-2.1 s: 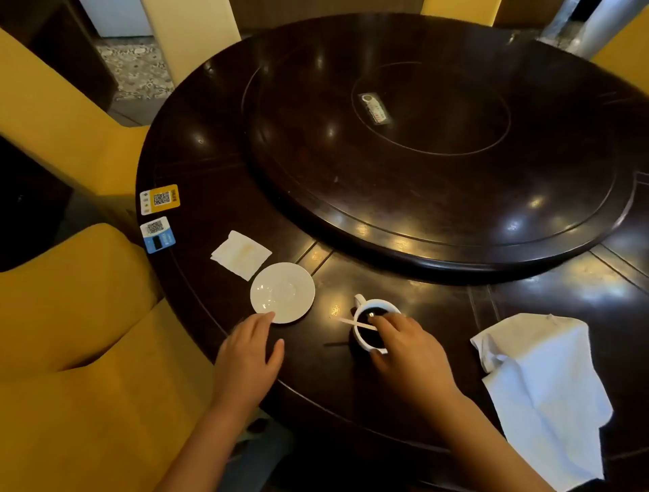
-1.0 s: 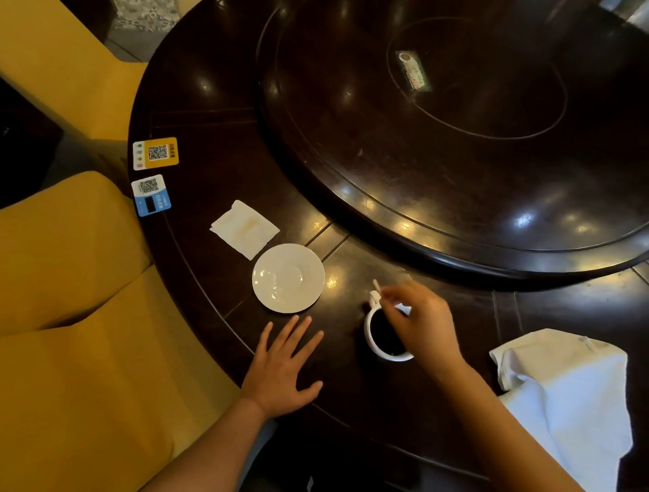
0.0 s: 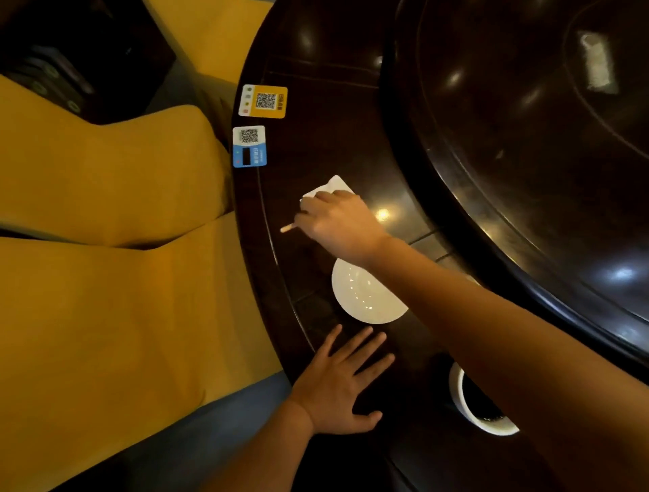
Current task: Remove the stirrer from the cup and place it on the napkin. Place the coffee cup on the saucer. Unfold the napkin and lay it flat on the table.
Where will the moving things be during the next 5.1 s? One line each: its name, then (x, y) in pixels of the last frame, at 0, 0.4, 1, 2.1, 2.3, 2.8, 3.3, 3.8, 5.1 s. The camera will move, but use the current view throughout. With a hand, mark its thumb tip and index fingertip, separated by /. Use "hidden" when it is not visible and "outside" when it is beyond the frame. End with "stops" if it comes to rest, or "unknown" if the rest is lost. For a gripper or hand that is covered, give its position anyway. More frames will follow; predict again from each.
wooden stirrer: (296, 225) (319, 226) stops
white coffee cup: (484, 400) (484, 400) (484, 400) (485, 379) (463, 347) (384, 271) (377, 271) (376, 274) (388, 285)
left hand: (379, 410)/(388, 350) (379, 408)/(389, 348) (379, 417)/(384, 358) (379, 410)/(390, 353) (380, 411)/(390, 353) (379, 413)/(389, 351) (379, 412)/(388, 350) (379, 412)/(389, 349) outside
right hand: (312, 228)/(308, 223) (310, 241)/(304, 232) (335, 264)/(340, 255) (451, 395)/(498, 334) (427, 364)/(472, 297) (364, 296)/(387, 232) (354, 296)/(377, 233) (352, 300)/(376, 234) outside

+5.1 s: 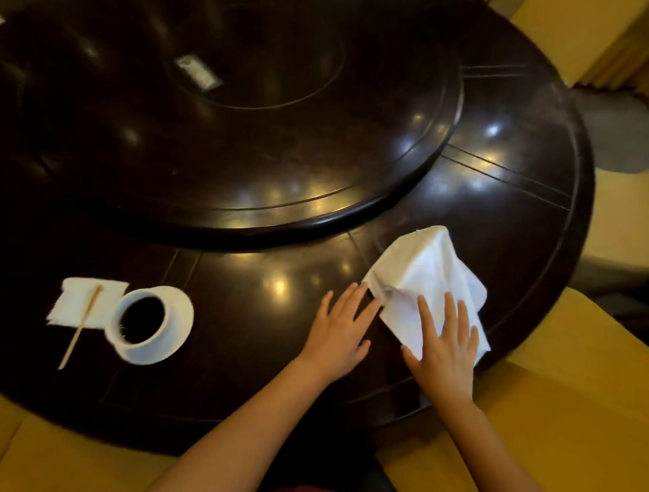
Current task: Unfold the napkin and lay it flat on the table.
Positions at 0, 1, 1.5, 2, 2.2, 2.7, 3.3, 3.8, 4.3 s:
white cloth napkin: (428, 289) (347, 315) (317, 353) (303, 332) (300, 333) (326, 318) (311, 327) (337, 357) (330, 335)
left hand: (365, 340)/(377, 296) (324, 317)/(328, 317) (286, 310)/(289, 288) (278, 260)/(290, 266) (297, 263)/(308, 271) (293, 279)/(254, 236) (309, 289)/(323, 292) (319, 274)/(301, 243) (256, 308)/(260, 309)
right hand: (405, 355)/(423, 302) (380, 334)/(378, 327) (310, 291)/(302, 290) (299, 317)/(295, 246) (312, 296)/(304, 252) (341, 219)/(340, 244) (346, 261)/(328, 249) (312, 283)/(284, 278) (371, 281)/(361, 281)

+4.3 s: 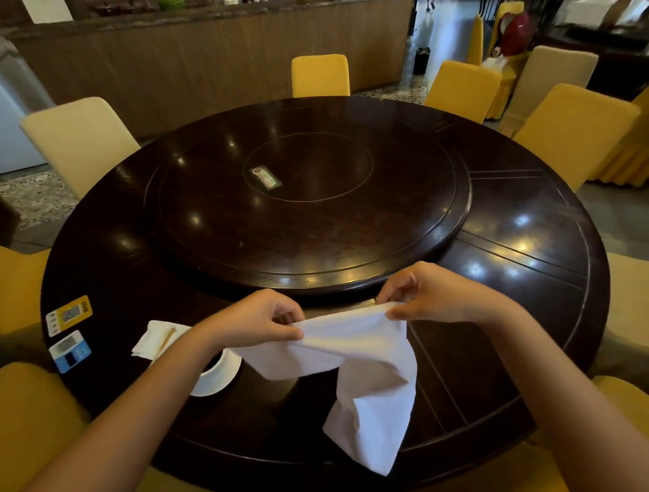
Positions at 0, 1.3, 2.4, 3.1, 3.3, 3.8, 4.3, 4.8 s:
white cloth napkin: (357, 365) (347, 270) (354, 330) (354, 349) stops
left hand: (304, 333)/(307, 334) (278, 313)/(281, 311) (271, 439)/(271, 431) (353, 417)/(344, 378) (328, 416)/(313, 381) (336, 344)/(325, 316) (315, 342)/(296, 315) (385, 381)/(374, 350)
right hand: (388, 317)/(380, 316) (448, 295)/(449, 298) (467, 426)/(458, 410) (358, 415)/(358, 383) (378, 413)/(379, 381) (360, 351)/(362, 327) (391, 318)/(398, 295) (446, 430)/(428, 390)

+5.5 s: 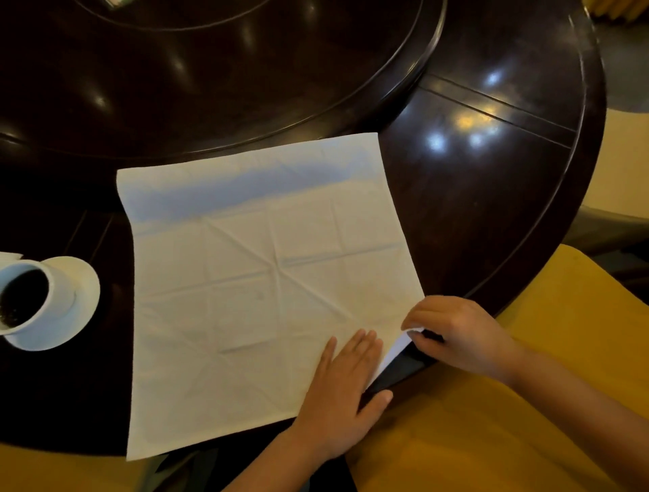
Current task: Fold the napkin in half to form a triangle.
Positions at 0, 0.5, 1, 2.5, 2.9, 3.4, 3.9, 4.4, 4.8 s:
white cloth napkin: (276, 272) (242, 262) (200, 248) (287, 308) (283, 303) (279, 303) (276, 293) (275, 285) (269, 286)
left hand: (394, 384)/(383, 332) (248, 283)/(255, 278) (121, 227)/(121, 218) (225, 250)/(227, 249) (218, 241)/(219, 245) (234, 261)/(216, 233) (261, 296)/(251, 262) (256, 289)/(245, 254) (256, 288)/(245, 254)
right hand: (408, 339)/(400, 332) (277, 214)/(269, 210) (134, 154)/(131, 150) (264, 234)/(268, 213) (253, 208)/(258, 205) (253, 226)/(253, 203) (272, 310)/(280, 272) (360, 297)/(378, 258) (417, 282)/(454, 250)

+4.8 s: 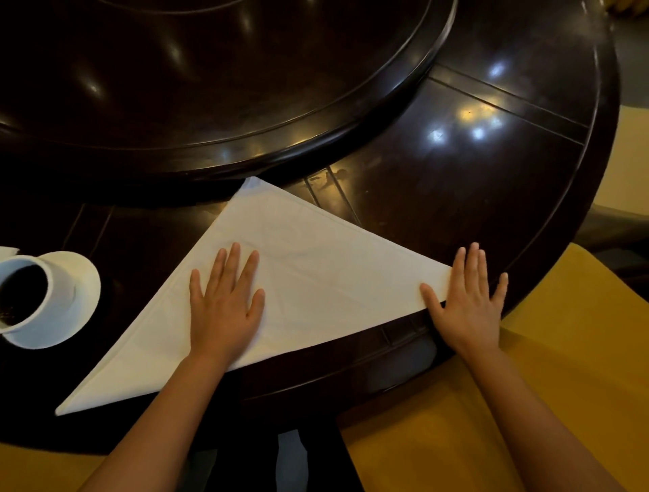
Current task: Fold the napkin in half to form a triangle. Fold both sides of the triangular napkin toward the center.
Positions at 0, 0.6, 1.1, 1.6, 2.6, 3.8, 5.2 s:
white cloth napkin: (276, 284) (274, 282) (265, 293) (271, 301) (263, 296) (242, 301) (242, 293)
left hand: (262, 286)/(250, 250) (260, 336)/(239, 296) (165, 381)/(120, 357) (244, 326)/(221, 299) (323, 314)/(304, 271) (300, 303)/(273, 266) (312, 335)/(282, 287)
right hand: (426, 280)/(464, 248) (293, 304)/(298, 260) (277, 342)/(288, 279) (241, 294)/(227, 260) (417, 305)/(433, 268) (342, 183)/(334, 181) (264, 246)/(253, 214)

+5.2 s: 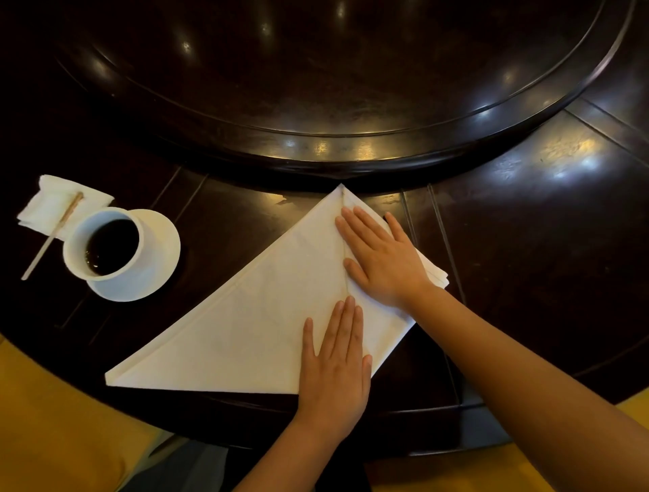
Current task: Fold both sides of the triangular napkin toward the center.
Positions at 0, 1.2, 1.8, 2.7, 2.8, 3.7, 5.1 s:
white cloth napkin: (309, 299) (307, 305) (316, 304) (302, 315) (306, 314) (339, 304) (338, 304)
left hand: (371, 363)/(352, 304) (322, 372)/(306, 324) (174, 370)/(122, 346) (131, 351)/(135, 338) (191, 338)/(196, 328) (316, 284)/(308, 246) (321, 459)/(346, 402)
right hand: (345, 257)/(340, 219) (341, 344)/(338, 290) (304, 371)/(301, 318) (275, 376)/(283, 335) (247, 362)/(253, 330) (336, 208)/(336, 199) (336, 250)/(325, 215)

